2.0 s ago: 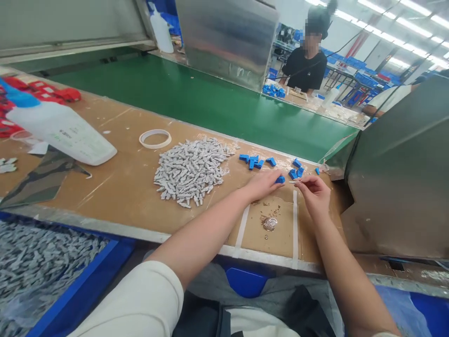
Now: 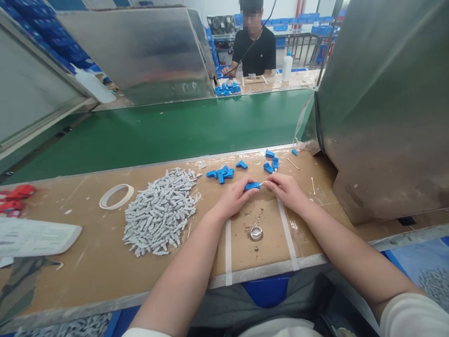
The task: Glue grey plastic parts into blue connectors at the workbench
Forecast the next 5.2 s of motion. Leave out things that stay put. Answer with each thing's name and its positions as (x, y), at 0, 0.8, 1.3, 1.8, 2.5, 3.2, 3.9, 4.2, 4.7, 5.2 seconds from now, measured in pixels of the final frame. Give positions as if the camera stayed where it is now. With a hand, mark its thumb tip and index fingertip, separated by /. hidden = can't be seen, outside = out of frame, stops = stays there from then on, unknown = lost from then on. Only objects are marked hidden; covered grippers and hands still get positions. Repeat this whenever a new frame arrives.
blue connector: (253, 186) (253, 190) (252, 187) (254, 192) (252, 194) (249, 187) (253, 193) (254, 195) (253, 188) (252, 194)
left hand: (257, 189)/(255, 186) (249, 180)/(250, 192) (260, 187)/(254, 188) (261, 193)/(245, 199) (260, 197)/(250, 201) (248, 187)/(247, 184) (255, 195)/(247, 195) (256, 198)/(247, 198) (256, 181)/(254, 183) (246, 177)/(252, 182)
right hand: (263, 182)/(266, 188) (261, 187)/(267, 199) (262, 183)/(271, 195) (264, 183)/(274, 195) (263, 191)/(267, 198) (265, 190)/(259, 186) (261, 191)/(267, 198) (260, 193)/(267, 201) (259, 188)/(267, 198) (255, 193)/(260, 204)

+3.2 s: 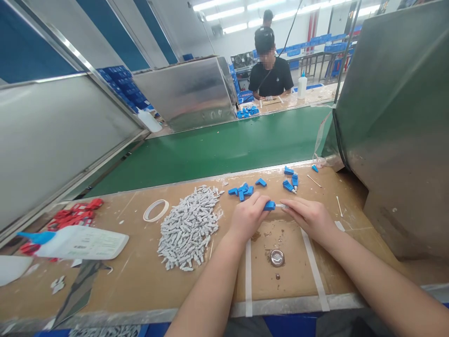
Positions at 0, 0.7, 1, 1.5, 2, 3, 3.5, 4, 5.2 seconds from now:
blue connector: (269, 205) (273, 211) (274, 214) (274, 207) (272, 212) (276, 214) (279, 212) stops
left hand: (268, 205)/(267, 202) (275, 214)/(267, 213) (276, 217)/(267, 217) (277, 200)/(274, 201) (266, 195)/(272, 200) (274, 206)/(264, 219) (278, 203)/(270, 217) (278, 204)/(271, 217) (274, 201)/(269, 214)
right hand: (286, 210)/(280, 205) (281, 210)/(289, 218) (281, 212)/(288, 221) (279, 207)/(288, 217) (275, 212)/(281, 223) (281, 212)/(288, 220) (281, 210)/(290, 218) (283, 210)/(291, 218) (285, 202)/(289, 214)

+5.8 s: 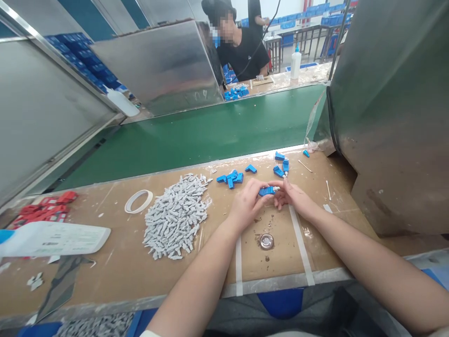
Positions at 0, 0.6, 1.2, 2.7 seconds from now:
bunch of blue connectors with grey inserts: (281, 165) (282, 156) (292, 133) (292, 133)
bunch of blue connectors: (231, 178) (231, 178) (245, 180) (222, 184)
blue connector: hidden hidden (256, 166) (288, 174)
left hand: (270, 194)/(268, 189) (269, 194)/(268, 187) (248, 183)/(243, 177) (216, 172)/(222, 182)
right hand: (282, 178)/(265, 188) (271, 164)/(269, 153) (252, 171)/(255, 168) (290, 159)/(286, 172)

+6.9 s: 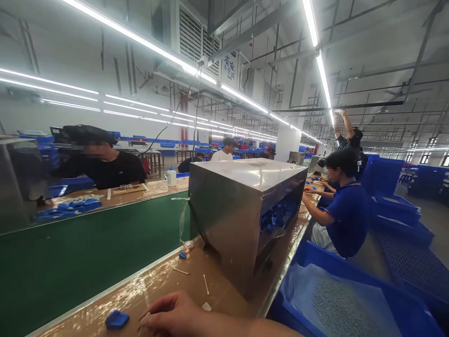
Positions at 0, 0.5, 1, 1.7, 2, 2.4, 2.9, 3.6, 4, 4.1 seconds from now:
grey plastic part: (143, 319) (142, 324) outside outside outside outside outside hidden hidden hidden
right hand: outside/(143, 321) outside/(142, 320) outside outside outside outside outside outside outside outside

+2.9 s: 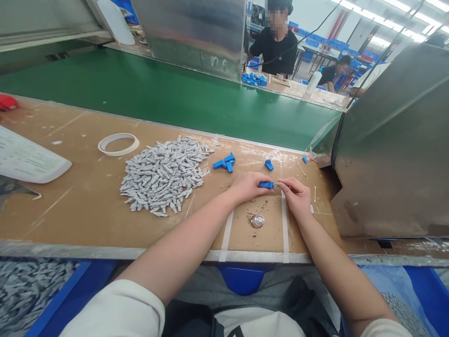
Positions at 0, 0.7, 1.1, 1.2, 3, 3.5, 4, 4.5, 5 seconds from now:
blue connector: (269, 165) (269, 165) (269, 165) (269, 165) (264, 181) (264, 178) (264, 175) (264, 172) (267, 174)
blue connector: (267, 185) (268, 188) (269, 188) (268, 187) (298, 137) stops
grey plastic part: hidden hidden hidden hidden hidden hidden (224, 137) (263, 220) (255, 221)
left hand: (273, 191)/(272, 186) (271, 179)/(261, 189) (272, 179)/(263, 189) (272, 178)/(264, 187) (275, 184)/(262, 189) unknown
right hand: (279, 185)/(276, 183) (275, 189)/(278, 198) (275, 188)/(276, 197) (275, 189)/(276, 197) (370, 290)/(369, 296) (217, 159)/(214, 160) (226, 142)/(227, 142) (275, 220)/(269, 221) (272, 224)/(258, 226)

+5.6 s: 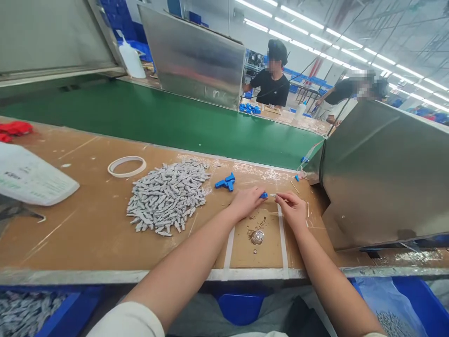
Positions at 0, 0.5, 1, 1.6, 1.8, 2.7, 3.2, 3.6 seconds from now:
blue connector: (264, 195) (264, 197) (264, 200) (266, 201) (266, 202) (276, 175) stops
left hand: (264, 198)/(262, 196) (261, 201)/(261, 198) (267, 191)/(260, 199) stops
right hand: (276, 198)/(274, 196) (271, 199)/(269, 199) (272, 199)/(275, 211) (267, 202)/(270, 212) (269, 201)/(271, 213) (206, 182)/(202, 182) (206, 179)/(206, 179) (264, 219)/(256, 216)

